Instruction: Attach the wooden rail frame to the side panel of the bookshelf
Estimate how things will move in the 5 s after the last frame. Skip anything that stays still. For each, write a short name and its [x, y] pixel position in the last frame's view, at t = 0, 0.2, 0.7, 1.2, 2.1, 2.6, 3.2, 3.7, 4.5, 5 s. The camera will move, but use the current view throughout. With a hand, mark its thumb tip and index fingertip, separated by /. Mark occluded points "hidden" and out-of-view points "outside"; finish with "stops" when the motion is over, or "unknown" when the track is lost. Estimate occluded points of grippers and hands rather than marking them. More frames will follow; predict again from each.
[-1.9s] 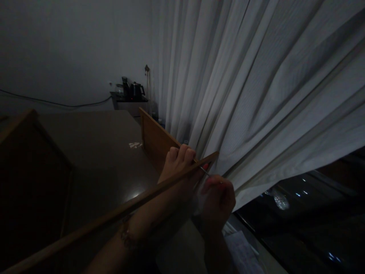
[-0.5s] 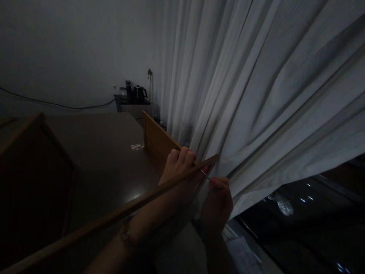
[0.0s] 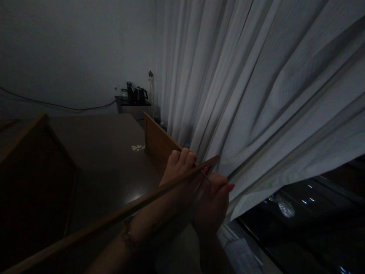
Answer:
left hand: [202, 168]/[196, 163] [201, 167]/[197, 163] [203, 167]/[199, 165] [202, 167]/[198, 163] [205, 171]/[202, 168] [205, 172]/[204, 168] [201, 165]/[200, 163] [204, 168]/[200, 165] [206, 168]/[203, 165] [204, 168]/[199, 164]
right hand: [234, 185]/[211, 193] [226, 187]/[207, 190] [225, 186]/[218, 189] [230, 189]/[210, 194] [217, 188]/[214, 186] [220, 192]/[214, 183] [229, 180]/[212, 189] [226, 183]/[221, 181] [216, 194]/[215, 185] [228, 185]/[212, 186]

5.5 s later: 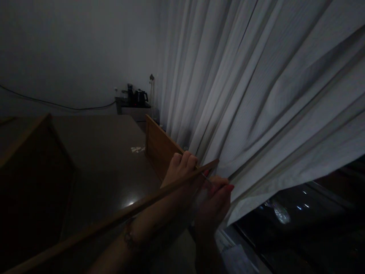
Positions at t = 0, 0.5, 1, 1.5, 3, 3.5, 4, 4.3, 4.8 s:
right hand: [233, 187]/[211, 195] [221, 197]/[203, 187] [214, 187]/[212, 181] [225, 188]/[211, 188] [222, 191]/[209, 196] [217, 194]/[213, 189] [220, 194]/[214, 189] [226, 189]/[214, 189] [232, 185]/[213, 195]

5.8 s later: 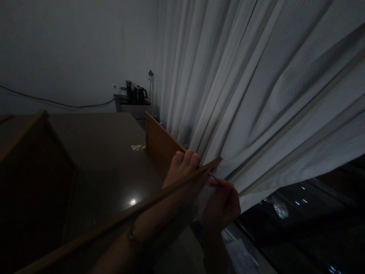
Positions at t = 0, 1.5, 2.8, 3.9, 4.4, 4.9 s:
right hand: [226, 188]/[213, 184] [221, 188]/[210, 184] [214, 188]/[204, 184] [232, 189]/[211, 192] [236, 189]/[211, 189] [230, 185]/[218, 192]

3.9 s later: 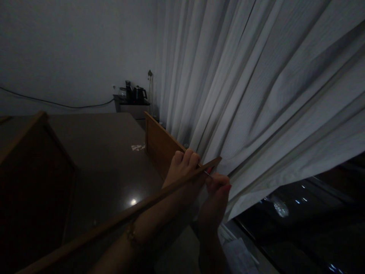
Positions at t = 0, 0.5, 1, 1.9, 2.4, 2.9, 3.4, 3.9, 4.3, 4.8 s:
left hand: [208, 168]/[203, 167] [209, 170]/[205, 168] [210, 172]/[209, 165] [210, 172]/[207, 167] [206, 168]/[203, 167] [206, 169]/[203, 167] [207, 170]/[203, 165] [209, 172]/[209, 165] [211, 172]/[211, 165] [210, 171]/[205, 165]
right hand: [232, 188]/[211, 191] [236, 188]/[211, 188] [230, 184]/[218, 191] [230, 183]/[220, 189] [229, 191]/[211, 193] [234, 186]/[216, 194] [226, 180]/[215, 192] [228, 191]/[216, 181] [226, 192]/[219, 178] [232, 184]/[219, 189]

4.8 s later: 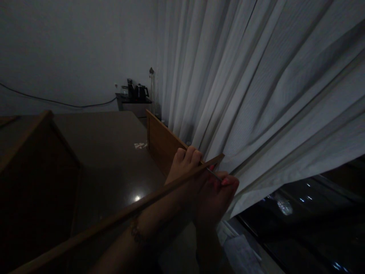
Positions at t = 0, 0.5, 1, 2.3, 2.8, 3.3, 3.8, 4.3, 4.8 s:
right hand: [235, 181]/[222, 186] [232, 184]/[220, 171] [233, 181]/[214, 187] [232, 185]/[219, 174] [240, 179]/[217, 191] [222, 183]/[218, 176] [237, 187]/[215, 186] [226, 183]/[218, 173] [239, 180]/[217, 186]

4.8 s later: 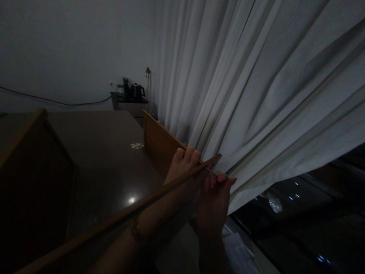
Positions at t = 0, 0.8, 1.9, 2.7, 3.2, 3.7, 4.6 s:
metal hex key: [212, 172] [211, 174] [225, 178] [228, 179] [231, 181] hidden hidden
left hand: [210, 168]/[211, 163] [209, 168]/[208, 164] [209, 166]/[204, 166] [210, 167]/[205, 163] [208, 166]/[202, 159] [207, 165]/[201, 163] [204, 164]/[199, 163]
right hand: [235, 178]/[215, 184] [226, 183]/[213, 187] [251, 187]/[231, 192] [255, 189]/[234, 194] [259, 192]/[237, 196] [224, 166]/[213, 168] [214, 166]/[205, 166]

